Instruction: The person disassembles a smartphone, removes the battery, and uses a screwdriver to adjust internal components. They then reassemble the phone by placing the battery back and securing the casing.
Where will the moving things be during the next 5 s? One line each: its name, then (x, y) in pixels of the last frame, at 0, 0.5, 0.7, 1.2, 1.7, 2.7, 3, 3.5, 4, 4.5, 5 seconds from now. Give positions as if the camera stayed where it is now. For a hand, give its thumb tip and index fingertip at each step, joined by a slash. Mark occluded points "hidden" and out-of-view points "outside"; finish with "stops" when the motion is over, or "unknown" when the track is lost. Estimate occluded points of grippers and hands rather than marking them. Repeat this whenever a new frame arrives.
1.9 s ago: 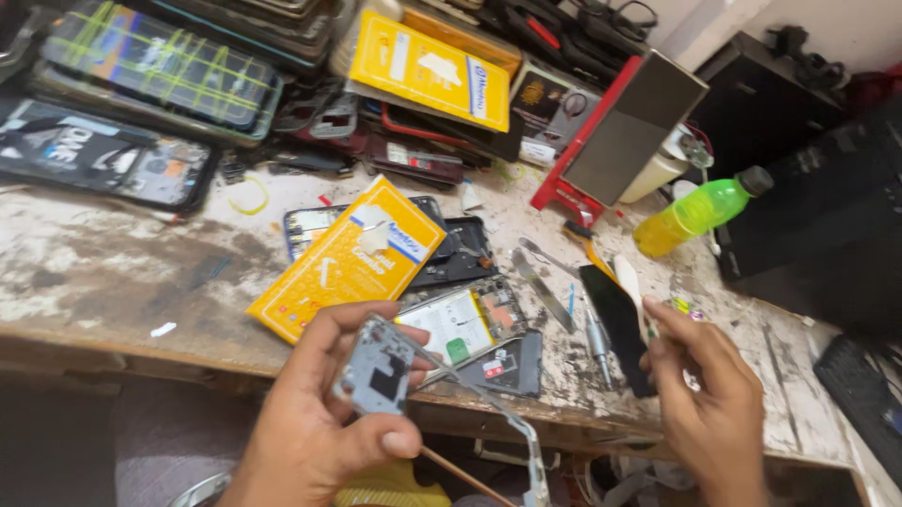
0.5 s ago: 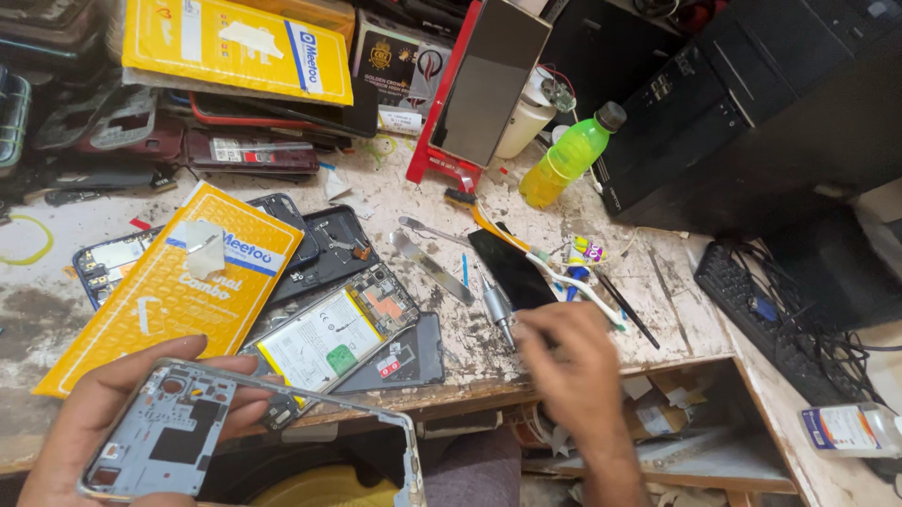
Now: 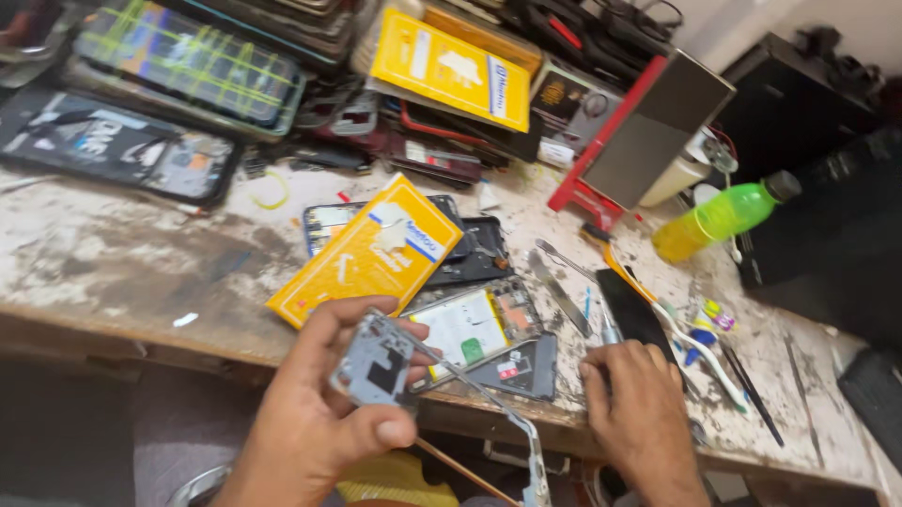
grey phone midframe with copper rim: (416, 397) (427, 401) (442, 408) (451, 414) (456, 419) stops
left hand: (402, 425)/(384, 312) (434, 447)/(414, 316) (456, 469)/(424, 317) (459, 495)/(431, 324) (470, 505)/(439, 327) (472, 487)/(440, 336) (473, 489)/(440, 337) (474, 492)/(441, 335) (475, 486)/(440, 333) stops
right hand: (586, 371)/(595, 364) (587, 361)/(587, 352) (559, 371)/(555, 357) (522, 391)/(518, 368) (506, 403)/(503, 392) (481, 392)/(486, 378) (480, 394)/(481, 377) (484, 392)/(482, 373) (475, 391)/(479, 366) (474, 387)/(475, 369) (475, 386)/(473, 373)

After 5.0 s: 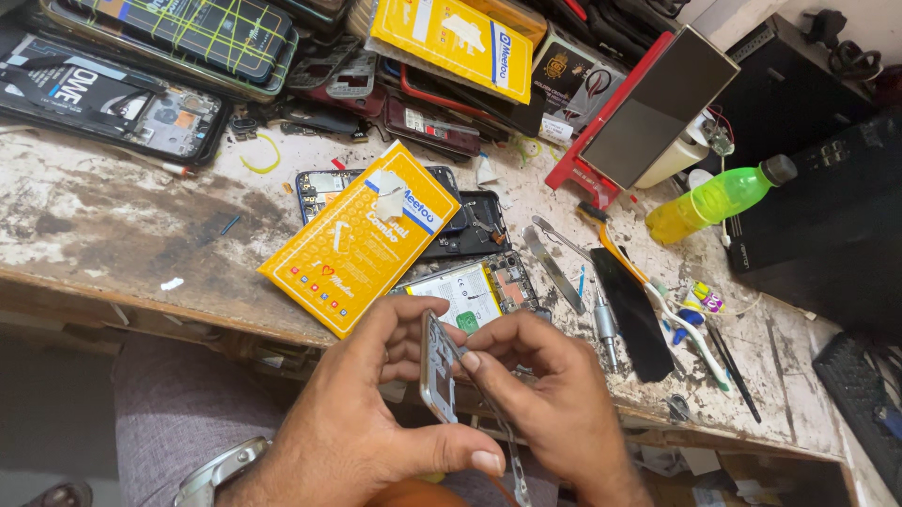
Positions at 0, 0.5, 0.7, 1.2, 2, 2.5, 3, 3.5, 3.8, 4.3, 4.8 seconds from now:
grey phone midframe with copper rim: (458, 396) (458, 393) (454, 391) (454, 392) (448, 390) (448, 391) (450, 393) (506, 314) (517, 263) (513, 256) (506, 291)
left hand: (482, 460)/(441, 311) (481, 453)/(436, 306) (480, 452)/(437, 307) (477, 449)/(434, 312) (469, 439)/(434, 305) (469, 442)/(434, 306) (472, 450)/(435, 307) (508, 241)/(483, 219) (522, 175)/(488, 205) (507, 157)/(486, 198) (485, 192)/(472, 217)
right hand: (473, 362)/(471, 350) (487, 367)/(478, 353) (481, 378)/(476, 358) (481, 376)/(471, 345) (476, 371)/(475, 355) (479, 373)/(482, 359) (474, 373)/(469, 343) (507, 284)/(501, 271) (511, 246)/(499, 238) (507, 250)/(500, 241) (500, 267)/(502, 265)

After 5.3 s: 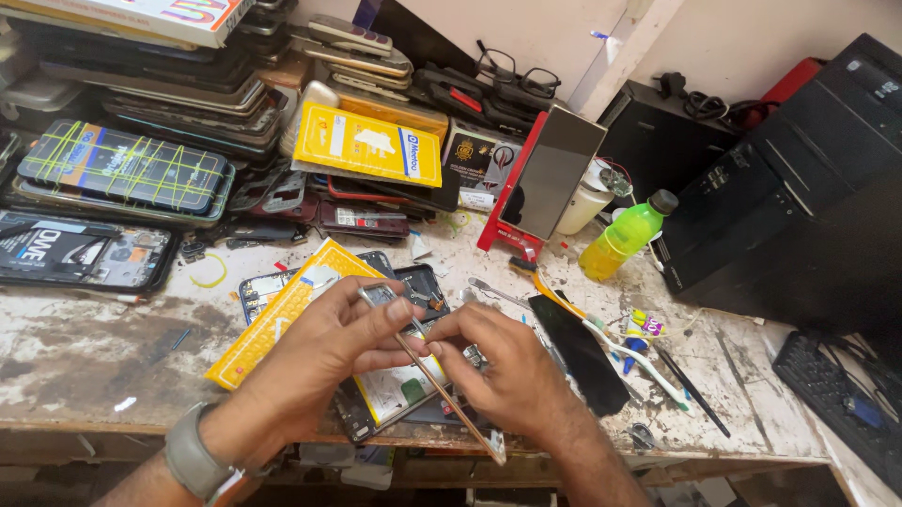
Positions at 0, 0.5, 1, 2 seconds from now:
grey phone midframe with copper rim: (428, 366) (420, 379) (418, 384) (424, 398)
left hand: (397, 306)/(403, 295) (428, 398)/(398, 308) (431, 415)/(396, 313) (430, 433)/(400, 324)
right hand: (438, 351)/(437, 340) (445, 359)/(452, 353) (436, 365)/(445, 359) (438, 376)/(439, 365)

